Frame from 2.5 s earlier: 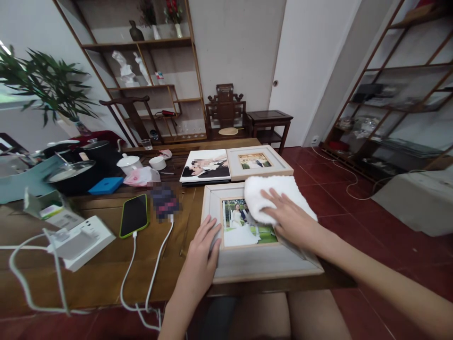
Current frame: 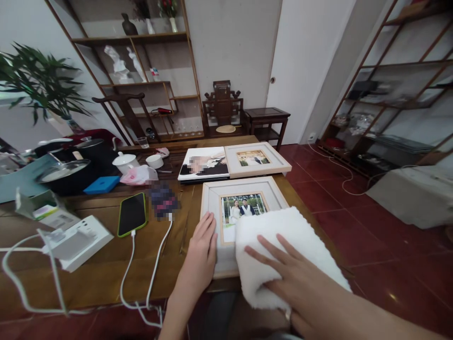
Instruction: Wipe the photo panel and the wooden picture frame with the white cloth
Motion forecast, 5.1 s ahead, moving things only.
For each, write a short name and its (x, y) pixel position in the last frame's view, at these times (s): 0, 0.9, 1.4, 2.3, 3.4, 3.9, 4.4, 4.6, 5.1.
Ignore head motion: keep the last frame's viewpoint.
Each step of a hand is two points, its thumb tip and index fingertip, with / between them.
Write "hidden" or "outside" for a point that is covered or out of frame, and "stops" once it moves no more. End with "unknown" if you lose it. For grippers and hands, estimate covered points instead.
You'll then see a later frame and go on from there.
white cloth: (283, 255) (282, 268) (255, 185) (254, 180) (237, 188) (263, 219) (229, 188) (253, 185) (274, 184)
left hand: (216, 234)/(219, 217) (216, 234)/(220, 217) (215, 235)/(220, 217) (214, 235)/(217, 218) (208, 236)/(210, 209) (210, 240)/(217, 213) (214, 237)/(224, 220) stops
right hand: (281, 311)/(259, 291) (282, 327)/(265, 323) (254, 206)/(236, 198) (257, 197)/(234, 194) (235, 208)/(219, 204) (273, 243)/(249, 242) (234, 202)/(217, 204) (260, 197)/(247, 204) (281, 199)/(260, 199)

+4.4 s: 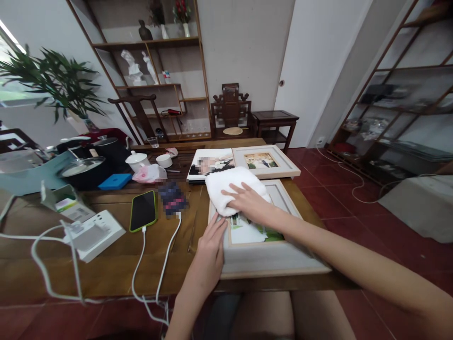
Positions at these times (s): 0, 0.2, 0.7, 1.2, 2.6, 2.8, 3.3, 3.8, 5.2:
white cloth: (236, 190) (261, 188) (282, 188) (299, 241) (272, 192) (292, 238) (272, 189) (282, 260) (249, 190)
left hand: (221, 237)/(231, 222) (221, 238)/(231, 222) (222, 236)/(229, 221) (223, 236)/(228, 220) (224, 236)/(228, 221) (224, 236)/(230, 221) (225, 236)/(230, 222) (225, 236)/(231, 222) (210, 241)/(217, 212)
right hand: (241, 204)/(224, 205) (268, 200)/(254, 206) (289, 203)/(267, 202) (313, 277)/(273, 261) (277, 213)/(253, 206) (294, 278)/(267, 263) (271, 211)/(250, 200) (282, 317)/(258, 295) (243, 209)/(229, 204)

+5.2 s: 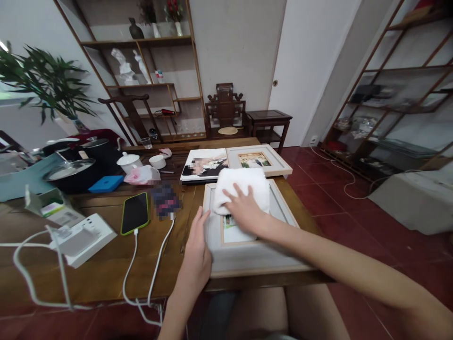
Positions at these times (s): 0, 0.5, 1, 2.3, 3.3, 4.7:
white cloth: (242, 190) (284, 234) (234, 169) (271, 182) (265, 190) (267, 246)
left hand: (203, 242)/(210, 213) (211, 236)/(217, 218) (218, 238)/(225, 224) stops
right hand: (236, 209)/(223, 205) (284, 268)/(261, 264) (241, 190)/(228, 194) (276, 201)/(252, 190) (265, 213)/(244, 203) (269, 289)/(241, 272)

